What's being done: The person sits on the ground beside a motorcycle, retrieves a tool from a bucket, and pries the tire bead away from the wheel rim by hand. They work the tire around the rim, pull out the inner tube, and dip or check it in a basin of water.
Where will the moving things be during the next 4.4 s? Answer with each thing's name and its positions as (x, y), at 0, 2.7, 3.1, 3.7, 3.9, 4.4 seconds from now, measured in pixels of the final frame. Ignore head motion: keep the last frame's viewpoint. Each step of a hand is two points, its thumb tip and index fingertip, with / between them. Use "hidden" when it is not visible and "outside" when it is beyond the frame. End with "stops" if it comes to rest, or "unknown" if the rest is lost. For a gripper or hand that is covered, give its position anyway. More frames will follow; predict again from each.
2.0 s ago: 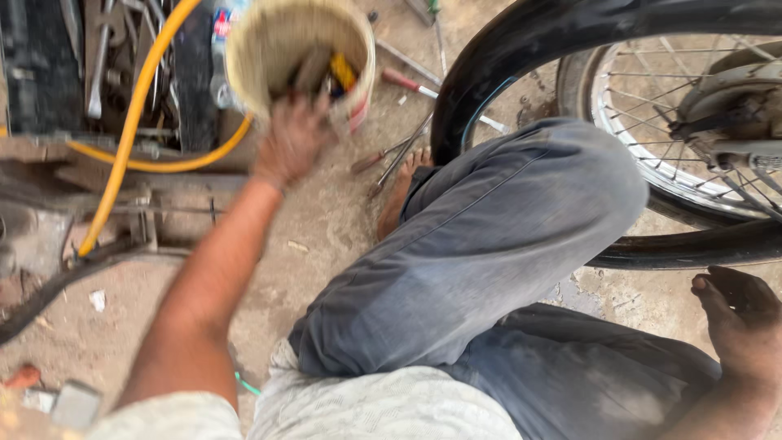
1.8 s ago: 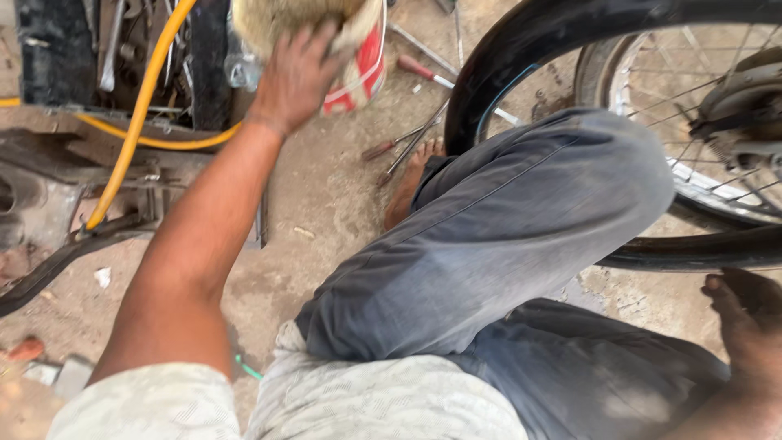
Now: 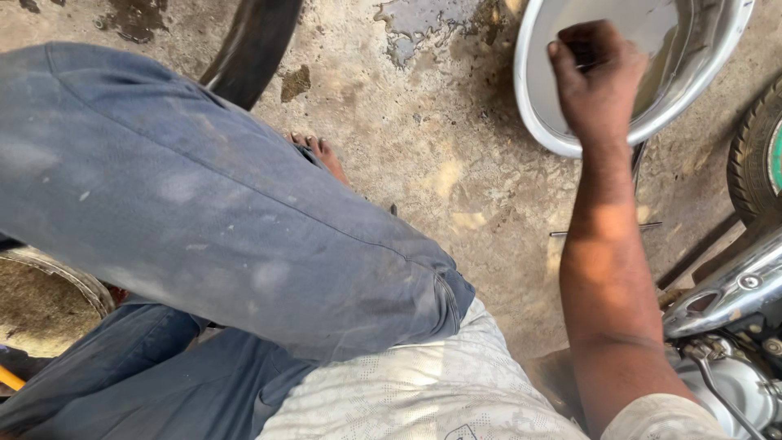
left hand: (106, 187)/(56, 142) (114, 233)/(77, 219) (143, 200)/(155, 198) outside outside outside

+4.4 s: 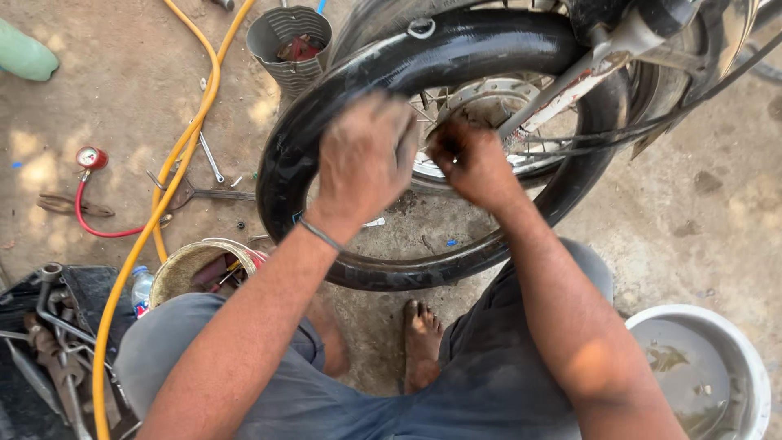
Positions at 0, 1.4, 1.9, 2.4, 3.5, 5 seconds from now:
black rubber inner tube: (391, 71) (373, 91) stops
left hand: (409, 124)/(399, 125) (159, 80)/(132, 83) (293, 92)/(294, 65) (324, 108)/(315, 94) (339, 110)/(317, 87) (313, 98)/(291, 76)
right hand: (434, 151)/(435, 141) (448, 138)/(456, 130) (427, 140)/(428, 134) (427, 135)/(433, 121) (433, 139)/(445, 137) (434, 136)/(453, 132)

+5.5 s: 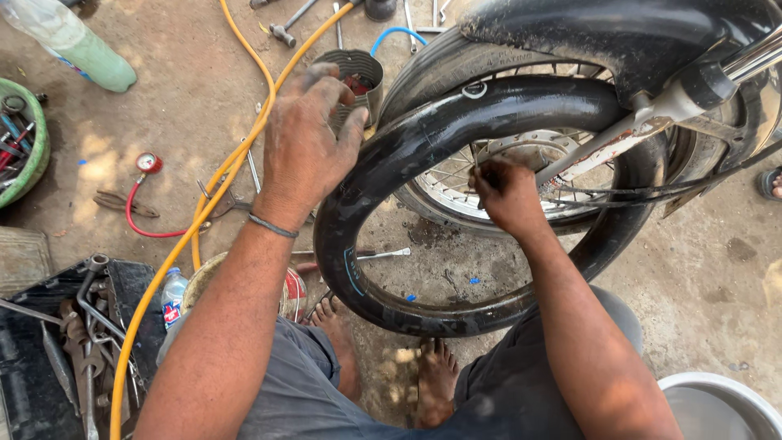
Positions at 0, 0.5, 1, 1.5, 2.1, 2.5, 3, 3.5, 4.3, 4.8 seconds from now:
black rubber inner tube: (422, 134) (420, 134) (420, 134) (420, 133) (421, 134) (424, 130) (451, 113) (440, 125) (458, 127) (458, 127)
left hand: (362, 116)/(347, 104) (352, 103)/(340, 99) (333, 86)/(325, 88) (334, 88)/(323, 91) (327, 89)/(321, 92) (331, 95)/(324, 86) (410, 149)/(415, 128) (463, 227)/(456, 199) (407, 225)/(417, 246) (314, 276)/(314, 272)
right hand: (470, 177)/(476, 171) (468, 176)/(481, 167) (469, 176)/(488, 174) (474, 164)/(479, 166) (472, 163)/(475, 167) (468, 175)/(466, 170) (447, 175)/(449, 170) (477, 203)/(477, 198) (413, 261)/(419, 234) (477, 203)/(483, 196)

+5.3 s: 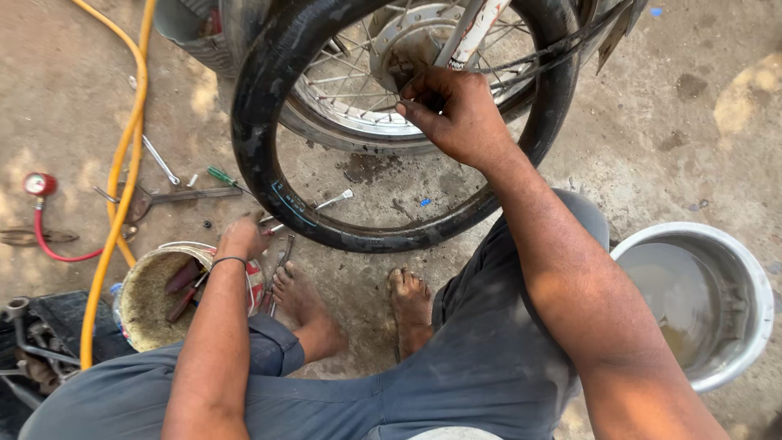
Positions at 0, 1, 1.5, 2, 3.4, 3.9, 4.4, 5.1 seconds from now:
black rubber inner tube: (271, 67) (341, 128) hidden outside hidden (619, 21) stops
spoked motorcycle wheel with tire: (415, 51) (415, 51) (415, 51) (415, 51) (415, 51) (448, 3) (455, 18) (467, 21)
left hand: (268, 233)/(263, 211) (340, 252)/(362, 190) unknown
right hand: (400, 108)/(412, 99) outside/(389, 405) unknown

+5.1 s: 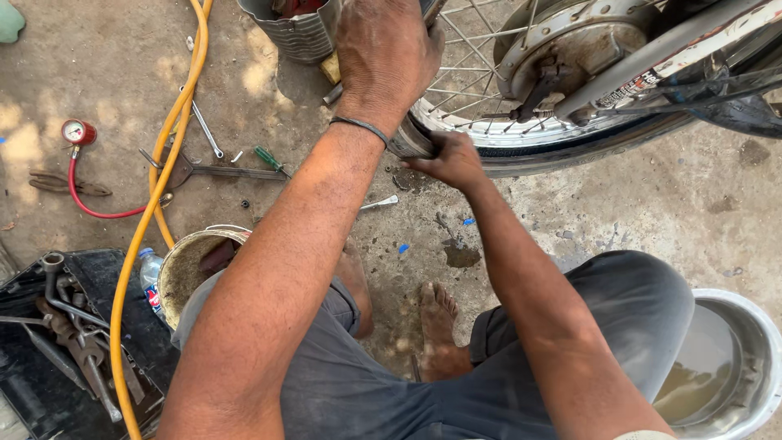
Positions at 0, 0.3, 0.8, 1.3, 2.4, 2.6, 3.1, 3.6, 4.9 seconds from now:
left hand: (435, 25)/outside (432, 28)/outside (416, 30)/outside (399, 20)/outside (437, 44)/outside (458, 121)/(463, 109) (429, 117)/(418, 105) (430, 116)/(411, 121) (432, 122)/(402, 128)
right hand: (400, 163)/(411, 145) (376, 127)/(387, 110) (357, 126)/(370, 113) (346, 137)/(366, 107) (402, 163)/(416, 151) (388, 147)/(398, 126) (386, 138)/(387, 118) (435, 175)/(453, 158) (406, 154)/(415, 137)

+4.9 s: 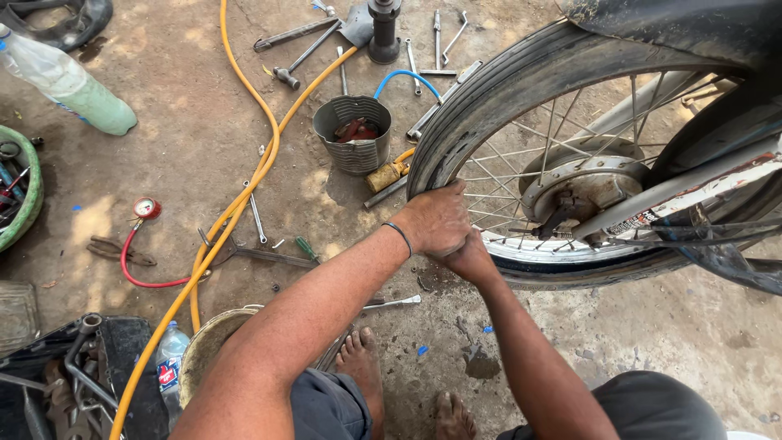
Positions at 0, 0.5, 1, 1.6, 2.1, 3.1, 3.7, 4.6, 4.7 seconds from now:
right hand: (432, 258)/(441, 244) (439, 268)/(452, 254) (449, 269)/(463, 256) (433, 254)/(442, 240) (462, 281)/(474, 268) (466, 281)/(476, 267) (433, 248)/(438, 237) (489, 290)/(496, 270) (496, 293)/(506, 277)

